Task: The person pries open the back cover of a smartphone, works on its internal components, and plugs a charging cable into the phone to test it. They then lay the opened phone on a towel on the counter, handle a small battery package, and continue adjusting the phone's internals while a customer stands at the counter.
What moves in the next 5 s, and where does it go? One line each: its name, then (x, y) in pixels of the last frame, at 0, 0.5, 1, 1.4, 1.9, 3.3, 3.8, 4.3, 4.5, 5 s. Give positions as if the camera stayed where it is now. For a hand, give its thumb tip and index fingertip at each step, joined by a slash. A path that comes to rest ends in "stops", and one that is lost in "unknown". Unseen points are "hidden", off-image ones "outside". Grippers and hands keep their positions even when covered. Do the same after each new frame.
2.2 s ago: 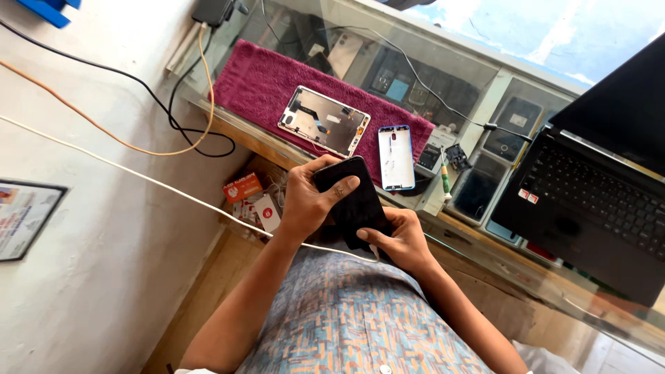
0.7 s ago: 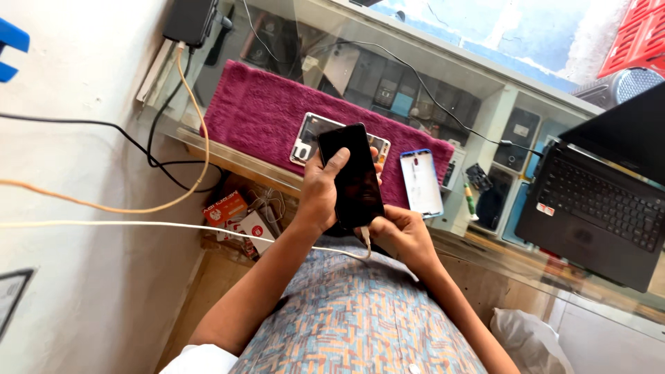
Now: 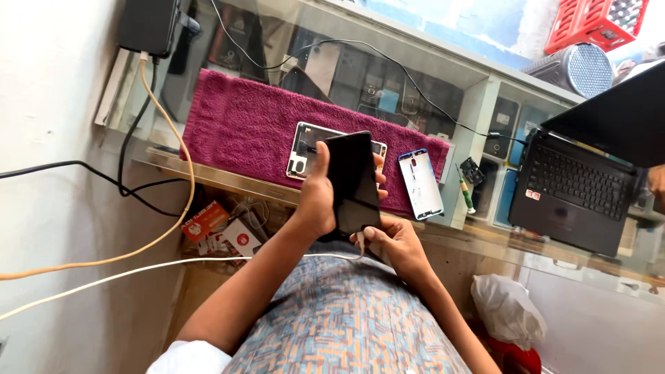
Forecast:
black smartphone with open back: (352, 183) (274, 185) (261, 188) (251, 188) (243, 188) (227, 216) (277, 172) (328, 164) (322, 165) (281, 157)
white tablet display frame with flex cable: (320, 154) (320, 154) (339, 158) (329, 157) (323, 157) (247, 119) stops
white charging cable: (187, 261) (160, 265) (112, 280) (110, 285) (160, 268) (68, 282) (114, 267) (228, 245) (233, 262) (182, 250)
left hand: (313, 142)/(373, 157) (224, 156)/(285, 152) (218, 164)/(259, 153) (204, 164)/(248, 151) (206, 150)/(253, 141) (175, 194)/(221, 177) (225, 144)/(279, 134) (288, 126)/(342, 131) (280, 128)/(334, 131) (226, 125)/(287, 118)
right hand: (369, 229)/(359, 234) (372, 201)/(388, 182) (375, 168)/(383, 164) (363, 170)/(369, 164) (358, 161)/(354, 163) (294, 112)/(280, 109) (336, 182)/(327, 187) (343, 210)/(340, 214) (338, 215)/(338, 220) (309, 234)/(307, 226)

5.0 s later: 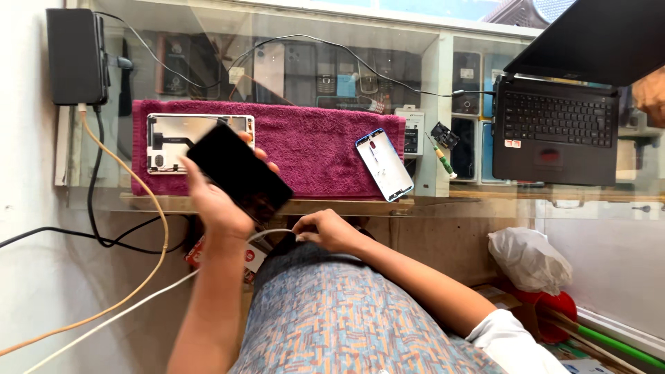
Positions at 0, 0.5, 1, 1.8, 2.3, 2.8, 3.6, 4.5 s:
black smartphone with open back: (240, 173) (291, 190) (335, 196) (375, 178) (383, 166) (386, 161) (391, 171) (390, 174)
blue-edged white phone back cover: (384, 165) (382, 164) (418, 149) (438, 138) stops
white charging cable: (161, 290) (133, 304) stops
left hand: (174, 156)/(235, 133) (246, 162)/(293, 151) (295, 162)/(343, 160) (353, 150)/(360, 143) (365, 148)/(357, 137) (345, 116)/(392, 108) (369, 130)/(398, 118) (359, 132)/(397, 122)
right hand: (297, 238)/(294, 231) (372, 188)/(407, 158) (407, 167)/(437, 148) (400, 210)/(392, 183) (396, 185)/(386, 179) (405, 175)/(397, 175) (389, 164)/(390, 154) (401, 160)/(409, 152)

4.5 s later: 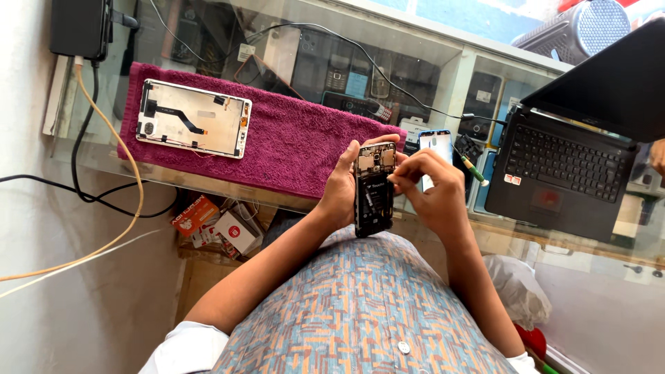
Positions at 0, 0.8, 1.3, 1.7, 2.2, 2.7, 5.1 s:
black smartphone with open back: (375, 189) (376, 195) (378, 192) (382, 197) (383, 199) (378, 198) (356, 164)
left hand: (353, 140)/(394, 137) (373, 153)/(403, 148) (357, 140)/(399, 139) (363, 145)/(398, 140) (364, 150)/(399, 145) (358, 150)/(392, 150) (388, 230)/(395, 218)
right hand: (389, 177)/(399, 171) (390, 183)/(393, 178) (407, 171)/(417, 148) (397, 180)/(397, 166) (396, 179)/(396, 165) (406, 175)/(395, 163) unknown

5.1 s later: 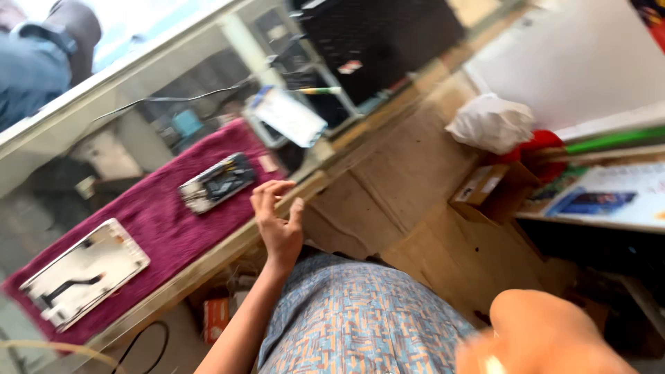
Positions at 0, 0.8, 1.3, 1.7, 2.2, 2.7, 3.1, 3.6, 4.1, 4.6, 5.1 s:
left hand: (299, 198)/(292, 186) (562, 287)/(559, 282) (659, 281)/(654, 277) outside outside outside outside outside outside outside outside

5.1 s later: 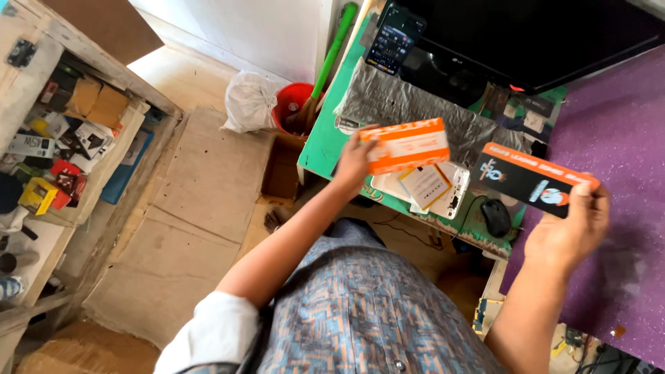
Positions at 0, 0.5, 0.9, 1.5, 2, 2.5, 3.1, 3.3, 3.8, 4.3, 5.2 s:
replacement phone screen with green backing and black printed front: (535, 182) (437, 190) (316, 226) outside outside outside outside outside outside outside outside
left hand: (376, 138)/(378, 125) (341, 191)/(358, 194) (249, 215)/(296, 216) (75, 369)/(75, 333) outside outside outside outside outside outside outside
right hand: (583, 184)/(586, 183) (479, 184)/(483, 166) (350, 225)/(349, 215) outside outside outside outside outside outside outside outside

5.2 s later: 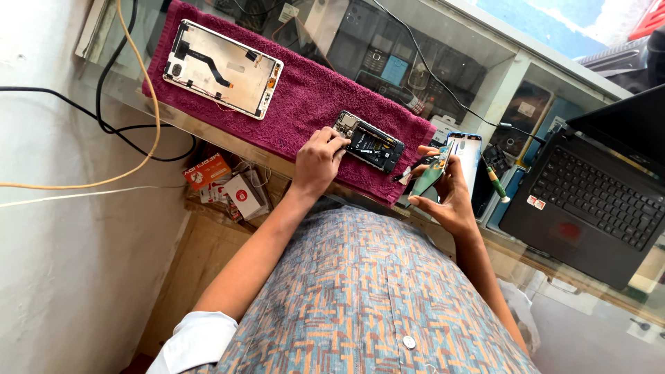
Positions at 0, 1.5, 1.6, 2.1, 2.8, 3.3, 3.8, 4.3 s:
black smartphone with open back: (369, 142) (369, 142) (369, 142) (369, 142) (367, 144) (347, 141) (325, 132) (329, 132)
replacement phone screen with green backing and black printed front: (431, 175) (439, 153) (428, 154) (422, 180) (416, 174) (401, 173) (388, 163) (391, 163)
left hand: (345, 150)/(348, 142) (396, 168)/(398, 161) (395, 167)/(398, 160) (373, 160)/(377, 154) (349, 159)/(376, 117) (329, 151)/(350, 117) (313, 144)/(313, 111) (306, 131)/(307, 128)
right hand: (408, 201)/(429, 155) (416, 183)/(451, 132) (407, 181)/(439, 131) (410, 201)/(428, 155) (409, 199)/(421, 154) (397, 194)/(406, 147) (385, 184)/(389, 135) (383, 184)/(393, 139)

